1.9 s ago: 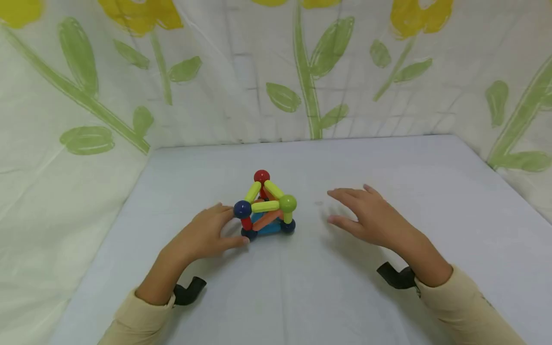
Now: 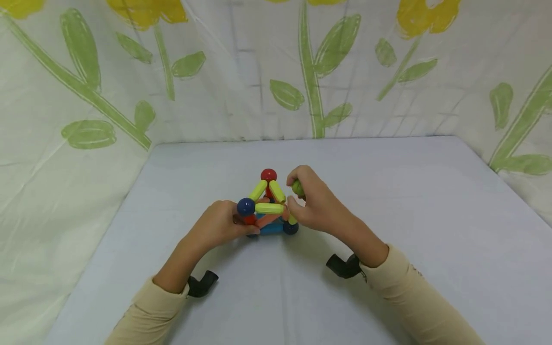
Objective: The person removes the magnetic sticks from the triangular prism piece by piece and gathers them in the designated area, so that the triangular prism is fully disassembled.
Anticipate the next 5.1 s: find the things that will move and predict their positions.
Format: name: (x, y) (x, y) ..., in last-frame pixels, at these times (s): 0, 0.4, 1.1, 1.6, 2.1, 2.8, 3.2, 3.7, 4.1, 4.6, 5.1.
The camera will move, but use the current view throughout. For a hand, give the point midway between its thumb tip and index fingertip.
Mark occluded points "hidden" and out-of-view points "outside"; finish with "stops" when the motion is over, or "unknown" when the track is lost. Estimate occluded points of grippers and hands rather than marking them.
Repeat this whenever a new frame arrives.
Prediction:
green magnetic ball: (298, 188) (307, 174) (301, 178) stops
short lime magnetic stick: (292, 218) (292, 218) (292, 218) (292, 218) (294, 216) (306, 226) (309, 230) (321, 218) (325, 198) (325, 193) (324, 190)
right hand: (288, 191) (297, 176) (295, 179) (299, 175) (291, 202) (302, 228) (307, 233) (320, 218) (324, 196) (324, 191) (319, 187)

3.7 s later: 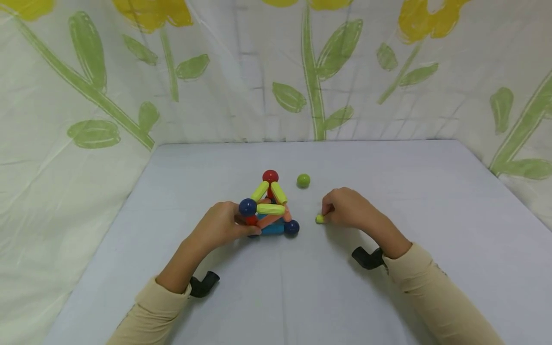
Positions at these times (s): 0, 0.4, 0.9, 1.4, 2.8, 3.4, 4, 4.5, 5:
short lime magnetic stick: (322, 219) (326, 200) (326, 195) stops
short lime magnetic stick: (279, 193) (279, 193) (279, 193) (279, 193) (307, 192) (330, 200) (329, 199) stops
right hand: (320, 219) (325, 197) (325, 192) (320, 189) (304, 196) (330, 200) (330, 198) (327, 193) (327, 191)

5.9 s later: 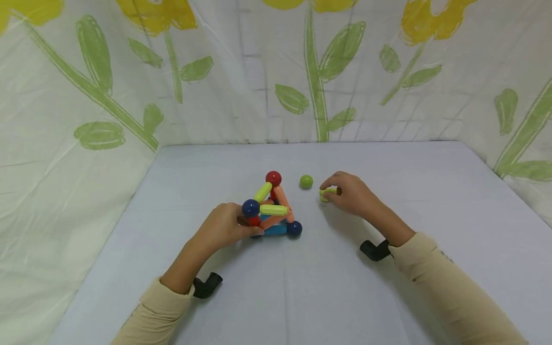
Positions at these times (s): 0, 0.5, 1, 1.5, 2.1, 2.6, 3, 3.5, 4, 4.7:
short lime magnetic stick: (273, 210) (273, 210) (272, 222) (298, 211) (333, 208) (336, 206) (332, 206) (333, 203) stops
right hand: (318, 194) (276, 214) (270, 225) (294, 216) (329, 212) (336, 208) (333, 206) (335, 204) (335, 204) (281, 220)

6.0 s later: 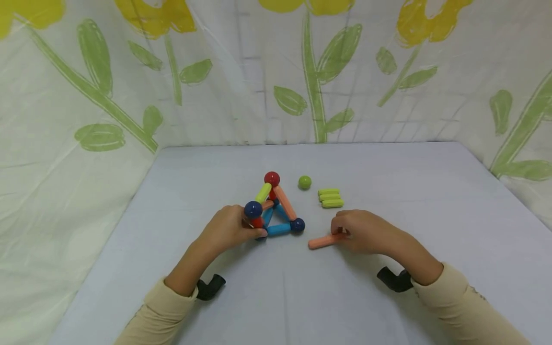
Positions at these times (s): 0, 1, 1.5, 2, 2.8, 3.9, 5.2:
long salmon magnetic stick: (327, 241) (364, 193) (362, 190) stops
red magnetic ball: (272, 179) (272, 179) (272, 179) (272, 179) (270, 178) (269, 168) (319, 173)
right hand: (334, 242) (368, 195) (365, 190) (312, 196) (262, 181) (264, 166) (311, 172)

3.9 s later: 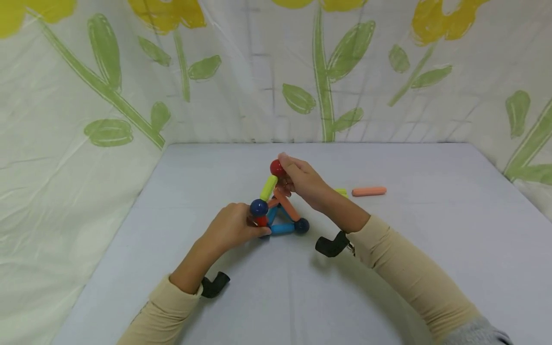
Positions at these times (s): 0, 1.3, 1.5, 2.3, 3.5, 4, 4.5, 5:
red magnetic ball: (278, 168) (327, 173) (327, 177) (327, 180) stops
short lime magnetic stick: (269, 188) (269, 188) (269, 188) (269, 188) (292, 225) (327, 228) (340, 223) (340, 213)
right hand: (272, 165) (319, 172) (320, 176) (323, 174) (285, 230) (323, 228) (341, 225) (340, 215)

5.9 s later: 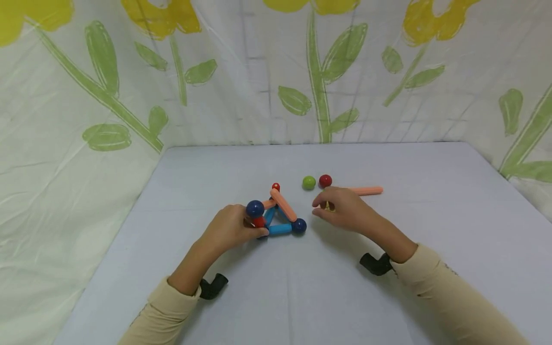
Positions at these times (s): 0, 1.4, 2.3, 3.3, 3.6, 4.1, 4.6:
long salmon magnetic stick: (283, 205) (321, 226) (319, 231) (367, 214) (367, 206) (364, 198) (364, 197)
right hand: (310, 212) (318, 228) (317, 235) (362, 219) (361, 207) (360, 201) (361, 192)

